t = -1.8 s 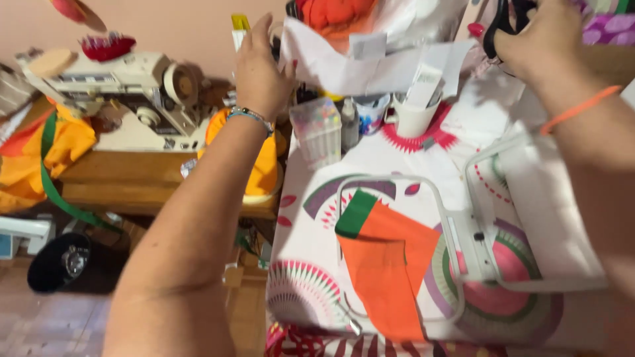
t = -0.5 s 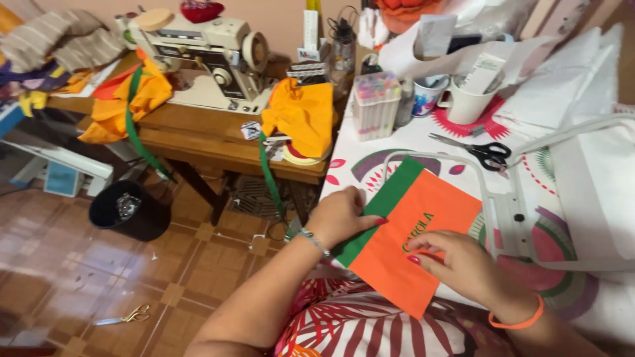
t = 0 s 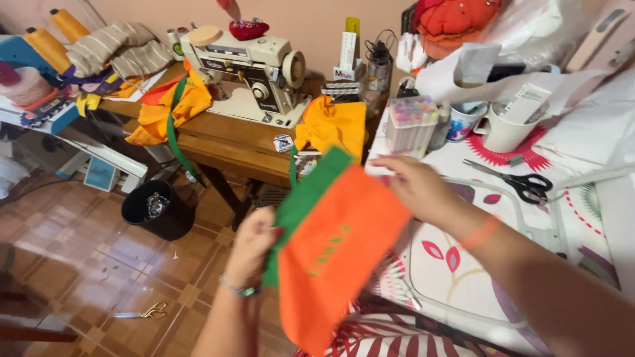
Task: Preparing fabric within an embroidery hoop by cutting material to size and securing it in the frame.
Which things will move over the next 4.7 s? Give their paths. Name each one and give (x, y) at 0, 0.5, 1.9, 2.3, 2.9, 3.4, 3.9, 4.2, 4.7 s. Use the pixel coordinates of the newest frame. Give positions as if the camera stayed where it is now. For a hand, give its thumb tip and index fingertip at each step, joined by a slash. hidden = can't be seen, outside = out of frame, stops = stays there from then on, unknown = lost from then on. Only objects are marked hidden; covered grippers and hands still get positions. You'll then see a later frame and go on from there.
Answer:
orange embroidered fabric with green band: (327, 238) (217, 239) (333, 127) stops
yellow shorts with orange waistband: (332, 126) (312, 117) (428, 304) (398, 330) (419, 328) (437, 282) (420, 266) (442, 270) (455, 246)
left hand: (282, 233)/(265, 235) (188, 242)/(179, 253) (368, 301)/(379, 307) (366, 284)/(375, 281) (391, 266)/(406, 264) (397, 224)/(397, 189) (398, 192)/(397, 195) (417, 225)/(426, 184) (410, 181)/(403, 176)
right hand: (394, 181)/(374, 164) (320, 113)/(310, 83) (496, 323)/(490, 311) outside (467, 265)/(470, 242) (437, 213)/(434, 209) (463, 250)/(463, 232) (476, 232)/(480, 233) (501, 214)/(517, 208)

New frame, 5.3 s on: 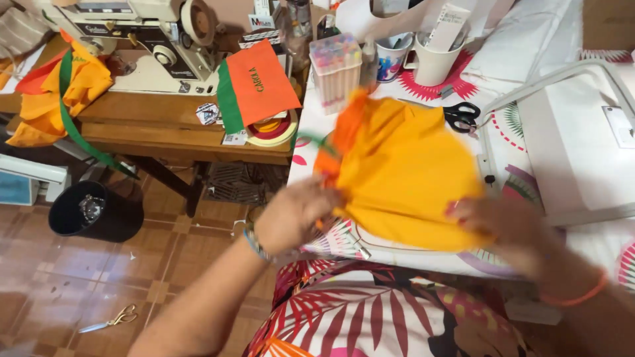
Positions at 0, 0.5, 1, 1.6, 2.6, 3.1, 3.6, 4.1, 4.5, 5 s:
yellow shorts with orange waistband: (402, 174) (381, 191) (379, 185) (371, 172) (368, 166) stops
left hand: (336, 206)/(342, 206) (334, 253)/(337, 250) (380, 179)/(385, 151) (356, 269)/(368, 248) (352, 190)/(336, 202) (350, 190)/(334, 202) (348, 184)/(331, 198) (348, 184)/(329, 199) (350, 184)/(330, 198) (344, 184)/(340, 198)
right hand: (472, 242)/(463, 226) (460, 265)/(451, 263) (432, 258)/(418, 241) (442, 237)/(436, 236) (433, 209)/(440, 199) (439, 207)/(439, 199) (435, 200)/(436, 192) (462, 194)/(457, 183) (451, 229)/(441, 221) (441, 198)/(447, 195)

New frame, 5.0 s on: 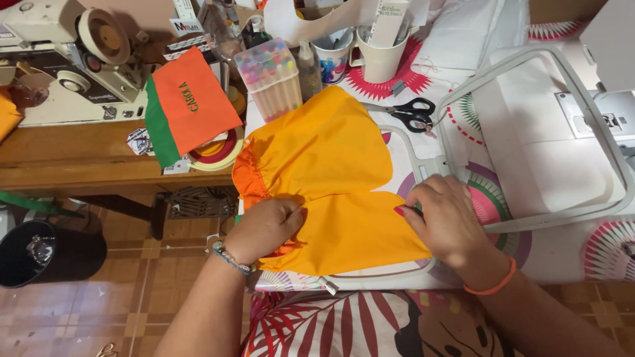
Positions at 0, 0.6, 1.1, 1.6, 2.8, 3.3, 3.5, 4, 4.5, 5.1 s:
left hand: (300, 212)/(299, 227) (301, 212)/(300, 225) (301, 211)/(300, 225) (303, 211)/(301, 223) (308, 211)/(297, 226) (260, 233)/(252, 259) (257, 229)/(245, 249) (260, 237)/(269, 235) (344, 242)/(340, 209) (321, 211)/(323, 205)
right hand: (404, 210)/(411, 205) (406, 212)/(413, 207) (408, 211)/(414, 211) (412, 213)/(418, 212) (361, 249)/(344, 210) (363, 250)/(346, 210) (363, 252)/(344, 210) (362, 251)/(345, 211) (359, 249)/(346, 210) (363, 246)/(344, 210)

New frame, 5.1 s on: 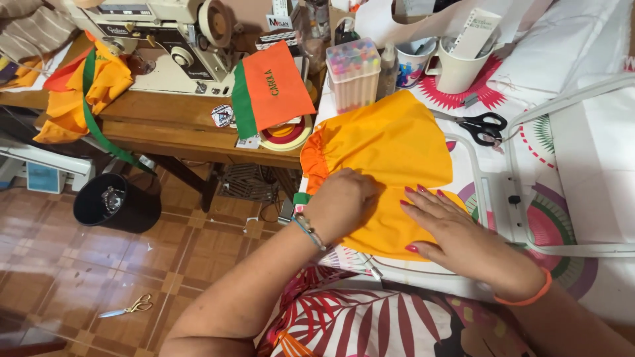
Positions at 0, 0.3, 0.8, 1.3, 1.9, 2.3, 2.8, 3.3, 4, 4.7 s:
left hand: (378, 201)/(380, 197) (376, 211)/(378, 194) (361, 245)/(358, 244) (373, 250)/(364, 252) (384, 225)/(388, 210) (382, 239)/(383, 202) (377, 230)/(381, 197) (380, 233)/(380, 194) (388, 238)/(384, 193) (383, 235)/(382, 192)
right hand: (411, 243)/(399, 206) (392, 239)/(379, 206) (387, 246)/(378, 207) (385, 250)/(378, 207) (384, 250)/(382, 208) (387, 251)/(387, 206) (403, 240)/(400, 198) (417, 237)/(410, 198) (401, 299)/(390, 250) (454, 294)/(452, 244)

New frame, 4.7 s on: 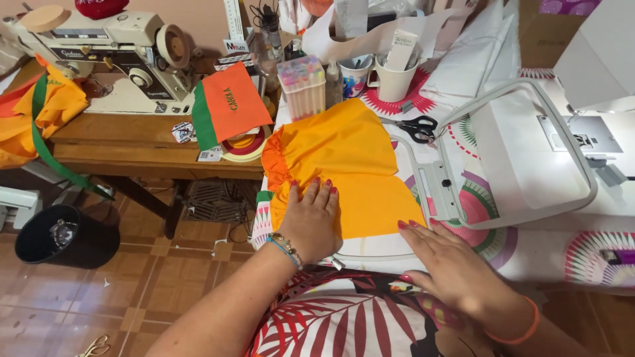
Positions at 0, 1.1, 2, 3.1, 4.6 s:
yellow shorts with orange waistband: (342, 171) (342, 170) (343, 169) (342, 170) (331, 159)
left hand: (339, 228)/(336, 191) (341, 231)/(335, 191) (345, 233)/(337, 190) (341, 233)/(336, 191) (304, 230)/(284, 174)
right hand: (406, 276)/(399, 230) (364, 287)/(354, 234) (357, 283)/(350, 239) (385, 282)/(376, 235) (311, 195)/(306, 191)

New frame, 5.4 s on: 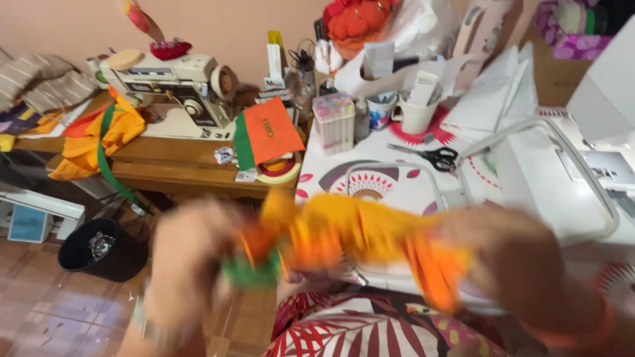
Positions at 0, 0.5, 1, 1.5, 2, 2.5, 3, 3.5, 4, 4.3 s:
white stabilizer strip: (402, 75) (402, 75) (393, 76) (300, 150) (359, 181) (367, 199) (365, 193) (372, 192) (374, 194) (382, 194)
yellow shorts with orange waistband: (352, 238) (414, 323) (371, 327) stops
clear plastic box of markers: (334, 122) (334, 122) (334, 122) (334, 122) (334, 122) (334, 122) (334, 122) (330, 115) (298, 135) (302, 162)
right hand: (466, 258)/(440, 240) (473, 258)/(441, 250) (451, 63)/(439, 62) (324, 221)/(313, 204) (422, 160)/(411, 148) (431, 182)/(427, 176) stops

